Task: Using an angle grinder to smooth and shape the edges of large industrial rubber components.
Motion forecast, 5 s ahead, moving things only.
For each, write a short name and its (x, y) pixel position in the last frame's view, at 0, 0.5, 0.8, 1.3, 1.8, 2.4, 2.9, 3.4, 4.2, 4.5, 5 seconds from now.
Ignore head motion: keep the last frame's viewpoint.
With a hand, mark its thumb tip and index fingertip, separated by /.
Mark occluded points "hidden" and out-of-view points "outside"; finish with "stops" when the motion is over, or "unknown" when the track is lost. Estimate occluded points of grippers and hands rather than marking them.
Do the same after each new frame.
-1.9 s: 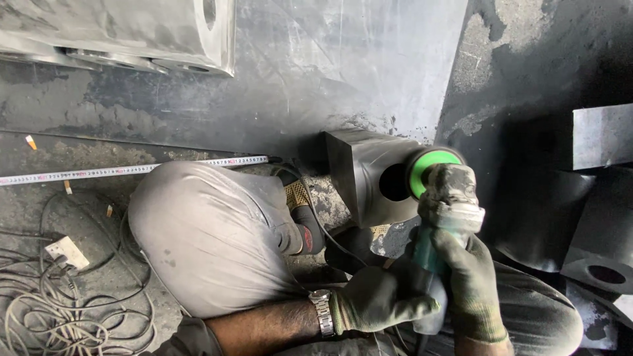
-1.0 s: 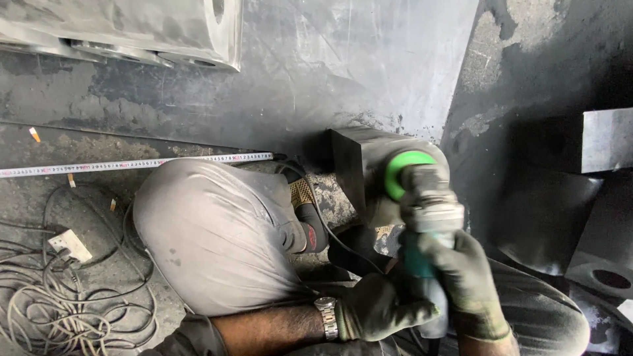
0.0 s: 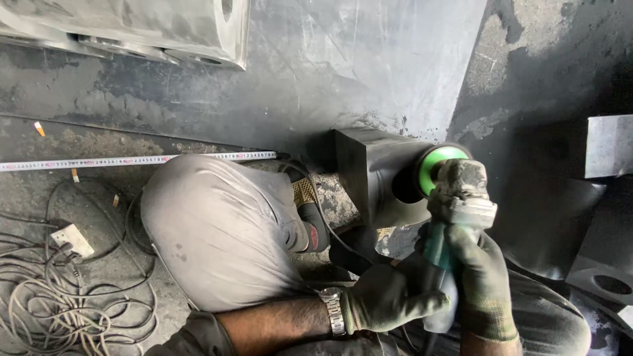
teal angle grinder with green disc: (455, 220) (442, 214) (444, 217) (415, 238) (415, 219) (511, 258) (532, 282) (524, 287) (508, 278) (485, 259) (383, 203)
D-shaped black rubber block with bore: (390, 178) (390, 178) (390, 178) (390, 178) (390, 178) (390, 178) (390, 178) (390, 178) (361, 109) (330, 111) (383, 112)
left hand: (433, 312)/(424, 292) (426, 304)/(424, 293) (425, 302)/(421, 296) (409, 324)/(404, 316) (403, 301)/(386, 291) (445, 276)/(420, 271) (445, 253)/(465, 209) (396, 269)/(385, 217) (367, 66)/(340, 61) (290, 54)/(292, 61) (336, 93)/(331, 100)
right hand: (452, 234)/(437, 224) (436, 231)/(425, 222) (442, 234)/(428, 225) (408, 259)/(403, 250) (411, 235)/(403, 224) (517, 270)/(492, 254) (553, 296)/(520, 262) (544, 299)/(514, 267) (523, 290)/(493, 265) (481, 268)/(468, 255) (368, 210)/(372, 199)

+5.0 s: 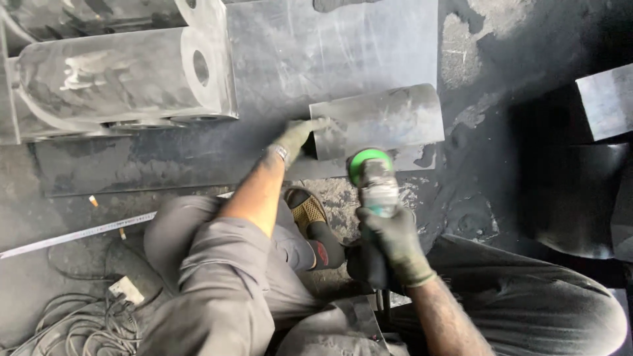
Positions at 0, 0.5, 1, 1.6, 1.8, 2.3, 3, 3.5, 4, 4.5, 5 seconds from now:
teal angle grinder with green disc: (378, 203) (344, 202) (339, 197) (439, 187) (422, 186) (393, 189) (536, 194) outside outside (619, 258) (545, 255)
D-shaped black rubber block with bore: (376, 121) (384, 112) (379, 112) (380, 114) (381, 115) (377, 113) (392, 112) (376, 121) (394, 110) (311, 135) (385, 138)
left hand: (323, 114)/(324, 121) (333, 117)/(313, 123) (330, 118)/(311, 125) (330, 117)/(312, 124) (330, 117)/(312, 124) (329, 116)/(311, 123) (353, 106)/(353, 87) (443, 138)/(449, 130) (398, 139)/(403, 120) (343, 166)/(320, 140) (410, 179)/(397, 152)
right hand: (362, 211)/(369, 202) (329, 214)/(337, 205) (325, 210)/(333, 204) (425, 183)/(426, 182) (407, 190)/(411, 187) (380, 194)/(383, 189) (542, 184)/(522, 176) outside/(632, 226) outside/(623, 228) (629, 263)/(599, 236) (536, 259)/(522, 245)

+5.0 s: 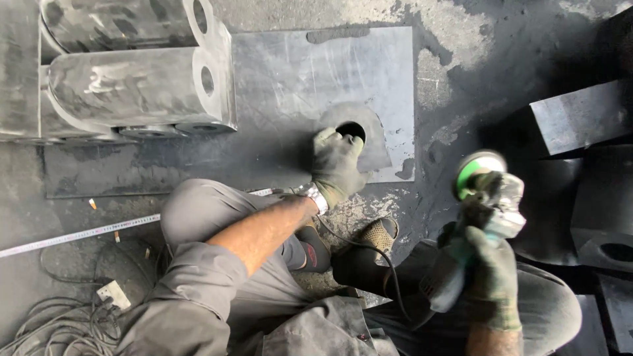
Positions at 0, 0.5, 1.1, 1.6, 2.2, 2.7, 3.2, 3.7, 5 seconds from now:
teal angle grinder with green disc: (482, 227) (377, 228) (353, 223) (398, 210) (441, 210) (423, 235) (388, 224) (364, 216) (357, 211)
D-shaped black rubber block with bore: (351, 138) (344, 126) (349, 127) (347, 127) (352, 129) (349, 129) (335, 134) stops
left hand: (373, 172)/(361, 148) (324, 96)/(320, 88) (333, 115)/(330, 85) (331, 116)/(330, 85) (340, 122)/(336, 87) (335, 121)/(334, 85) (338, 185)/(335, 199) (358, 263)/(359, 265) (353, 259)/(356, 262)
right hand: (475, 230)/(465, 222) (363, 244)/(367, 230) (340, 240)/(344, 225) (386, 227)/(384, 219) (430, 216)/(427, 213) (427, 248)/(420, 242) (388, 235)/(383, 229) (363, 228)/(361, 221) (360, 229)/(361, 222)

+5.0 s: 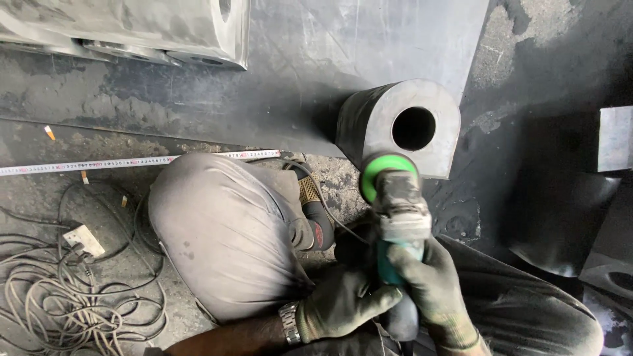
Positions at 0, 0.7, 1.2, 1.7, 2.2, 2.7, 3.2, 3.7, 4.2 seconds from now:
teal angle grinder with green disc: (401, 229) (400, 201) (402, 214) (426, 240) (435, 237) (432, 228) (429, 237) (425, 234) (423, 229)
left hand: (398, 299)/(391, 292) (394, 272)/(375, 285) (396, 280)/(383, 286) (409, 303)/(390, 301) (415, 296)/(396, 295) (414, 289)/(400, 290) (412, 296)/(396, 297) (405, 291)/(394, 290) (406, 288)/(394, 286)
right hand: (399, 250)/(395, 236) (396, 224)/(391, 214) (401, 231)/(394, 218) (424, 255)/(416, 241) (432, 249)/(419, 236) (428, 243)/(414, 231) (425, 253)/(415, 238) (420, 247)/(409, 236) (421, 244)/(411, 236)

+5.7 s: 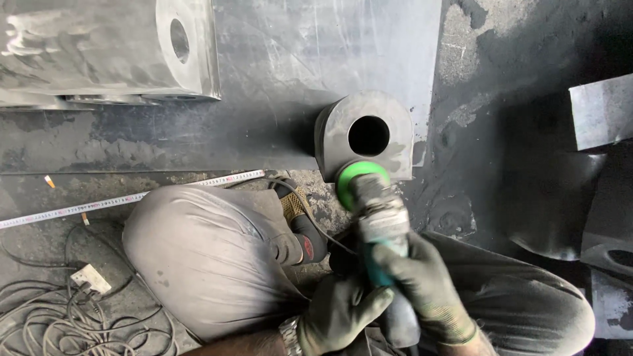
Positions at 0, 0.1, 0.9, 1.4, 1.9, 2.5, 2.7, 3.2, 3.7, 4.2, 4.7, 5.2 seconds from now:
teal angle grinder with green disc: (383, 232) (406, 223) (407, 241) (402, 246) (388, 237) (398, 235) (406, 233) (388, 227) (376, 223) (370, 229) (480, 241) (461, 269)
D-shaped black rubber block with bore: (365, 136) (365, 136) (365, 136) (365, 136) (365, 136) (365, 136) (365, 136) (365, 136) (365, 136) (365, 136) (365, 136) (365, 124)
left hand: (393, 296)/(381, 296) (407, 285)/(386, 291) (408, 304)/(387, 301) (400, 307)/(376, 305) (391, 299)/(369, 297) (396, 297)/(375, 293) (398, 294)/(375, 292) (384, 291)/(363, 288) (378, 285)/(356, 287) (377, 291)/(362, 290) (378, 192)/(364, 178) (360, 103)/(361, 68)
right hand: (382, 252)/(378, 238) (401, 241)/(394, 228) (405, 255)/(396, 240) (400, 261)/(391, 246) (387, 253)/(381, 243) (391, 255)/(383, 243) (397, 250)/(388, 243) (381, 246)/(375, 232) (374, 240)/(368, 228) (369, 248)/(364, 229) (483, 259)/(467, 244) (449, 286)/(449, 266)

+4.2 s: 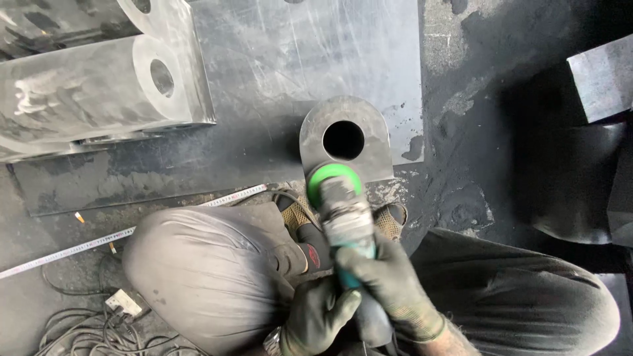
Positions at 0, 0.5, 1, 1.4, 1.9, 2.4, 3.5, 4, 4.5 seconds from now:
teal angle grinder with green disc: (348, 232) (472, 230) (453, 261) (381, 268) (369, 257) (376, 256) (389, 246) (433, 239) (361, 252)
D-shaped black rubber block with bore: (344, 140) (344, 140) (336, 129) (345, 137) (346, 137) (347, 139) (346, 138) (342, 137) (341, 145)
left hand: (358, 294)/(349, 294) (343, 197)/(330, 184) (325, 111)/(319, 78) (344, 119)/(361, 87) (341, 120)/(356, 89) (343, 121)/(358, 89) (344, 119)/(352, 88) (325, 130)/(324, 89) (324, 98)/(327, 93)
right hand: (346, 252)/(344, 234) (477, 248)/(460, 234) (442, 280)/(442, 259) (370, 295)/(368, 273) (354, 284)/(357, 262) (374, 282)/(372, 256) (380, 274)/(379, 251) (427, 265)/(422, 255) (346, 276)/(346, 255)

